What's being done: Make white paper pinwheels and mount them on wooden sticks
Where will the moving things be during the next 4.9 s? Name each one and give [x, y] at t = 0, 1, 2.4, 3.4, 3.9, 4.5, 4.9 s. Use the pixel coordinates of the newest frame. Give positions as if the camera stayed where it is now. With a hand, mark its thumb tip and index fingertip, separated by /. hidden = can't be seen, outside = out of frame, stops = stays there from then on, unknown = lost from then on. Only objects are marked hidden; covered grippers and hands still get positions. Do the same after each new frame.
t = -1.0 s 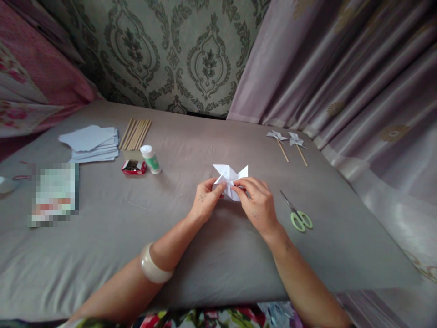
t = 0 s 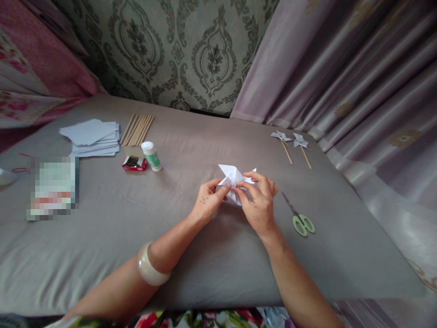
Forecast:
white paper pinwheel: [234, 182] [234, 182] [229, 187] [230, 188] [230, 189] stops
left hand: [234, 186]/[233, 189] [235, 186]/[234, 189] [231, 191]/[230, 190] [231, 189]/[231, 191] [230, 189]/[231, 193] [231, 194]/[227, 194] [230, 195]/[226, 194]
right hand: [235, 187]/[237, 187] [235, 187]/[236, 187] [233, 191]/[231, 193] [231, 192]/[231, 191] [231, 192]/[230, 193] [228, 194]/[228, 195] [227, 195]/[228, 196]

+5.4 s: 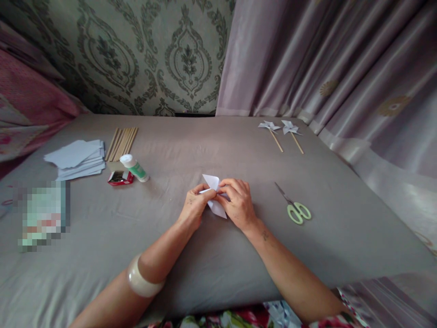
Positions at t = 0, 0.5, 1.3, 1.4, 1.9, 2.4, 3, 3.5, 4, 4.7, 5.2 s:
left hand: [216, 194]/[212, 195] [220, 193]/[218, 190] [223, 198]/[221, 196] [223, 198]/[221, 196] [222, 197]/[221, 197] [220, 198]/[220, 197] [224, 193]/[223, 192] [221, 185]/[220, 188] [226, 194]/[224, 191] [224, 193]/[224, 189] [218, 187]/[218, 185]
right hand: [214, 193]/[217, 195] [226, 186]/[229, 176] [222, 195]/[222, 193] [222, 195]/[223, 193] [222, 195]/[223, 194] [221, 193]/[222, 195] [223, 193]/[222, 192] [225, 188]/[223, 189] [223, 187]/[224, 186] [225, 186]/[223, 185] [221, 185]/[220, 182]

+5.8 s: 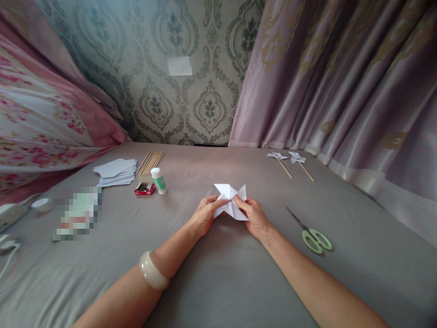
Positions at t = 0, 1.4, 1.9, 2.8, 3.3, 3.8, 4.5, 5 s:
white paper pinwheel: [230, 200] [237, 198] [235, 199] [233, 201] [233, 202] [233, 201] [235, 199] [258, 187]
wooden stick: hidden hidden hidden hidden [141, 128] [162, 145] [206, 179] [222, 201]
left hand: [230, 200]/[230, 201] [222, 202]/[217, 207] [142, 164]/[137, 167] [158, 169]/[155, 166] [145, 142]/[143, 142] unknown
right hand: [233, 198]/[230, 197] [237, 197]/[238, 196] [236, 198]/[236, 198] [235, 199]/[234, 199] [234, 199]/[232, 199] [234, 200]/[232, 199] [237, 197]/[236, 196] [257, 189]/[257, 188]

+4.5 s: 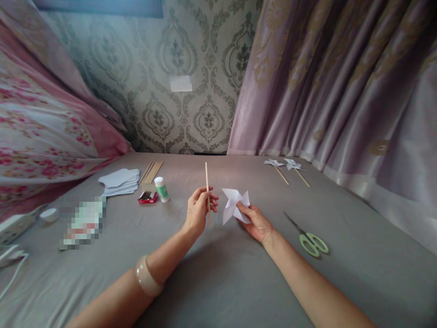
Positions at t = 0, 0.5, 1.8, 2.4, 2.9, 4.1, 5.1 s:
white paper pinwheel: [236, 205] [256, 193] [264, 205] [264, 204] [264, 204] [258, 196] [251, 192]
wooden stick: [208, 187] [223, 207] [245, 219] [246, 220] [246, 221] [242, 221] [237, 224]
left hand: [211, 193]/[212, 189] [226, 203]/[228, 201] [247, 222]/[251, 217] [248, 223]/[251, 218] [248, 223]/[251, 218] [245, 220]/[248, 218] [245, 216]/[247, 216]
right hand: [237, 203]/[236, 203] [255, 195]/[255, 194] [263, 198]/[258, 202] [263, 198]/[260, 203] [263, 199]/[262, 204] [258, 197]/[255, 196] [252, 192]/[251, 191]

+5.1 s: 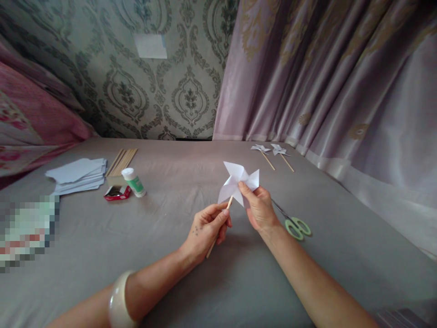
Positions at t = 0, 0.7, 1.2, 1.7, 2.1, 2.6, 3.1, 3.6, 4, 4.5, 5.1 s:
white paper pinwheel: [238, 182] [215, 159] [213, 162] [217, 161] [214, 160] [217, 159] [220, 161] [220, 159] [221, 157] [203, 155] [189, 157]
wooden stick: [223, 219] [211, 192] [211, 197] [210, 191] [209, 191] [210, 191] [211, 191] [209, 187] [210, 187] [207, 189] [199, 184]
left hand: [232, 210]/[234, 208] [216, 198]/[216, 197] [218, 201]/[218, 199] [213, 199]/[214, 196] [212, 199]/[214, 196] [213, 199]/[215, 196] [215, 200]/[216, 197] [212, 198]/[211, 194] [213, 199]/[212, 195] [212, 196]/[214, 191] [206, 191]/[207, 190]
right hand: [239, 182]/[237, 181] [214, 158]/[216, 161] [213, 158]/[213, 162] [245, 158]/[229, 140] [242, 174]/[232, 181] [244, 178]/[232, 175] [244, 176]/[231, 168] [243, 165]/[235, 164] [227, 168]/[225, 173] [222, 191]/[224, 197] [205, 201]/[207, 208]

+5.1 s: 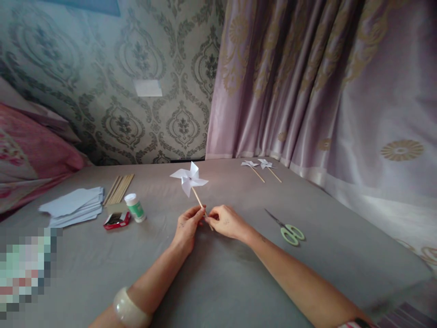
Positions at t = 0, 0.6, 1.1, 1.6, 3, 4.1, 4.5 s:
white paper pinwheel: [189, 179] [194, 180] [209, 171] [232, 163] stops
wooden stick: [199, 202] [202, 204] [220, 198] [238, 179] [237, 175] stops
right hand: [206, 219]/[209, 225] [210, 225]/[209, 225] [223, 209]/[222, 209] [242, 188]/[241, 187] [237, 180]/[239, 179] unknown

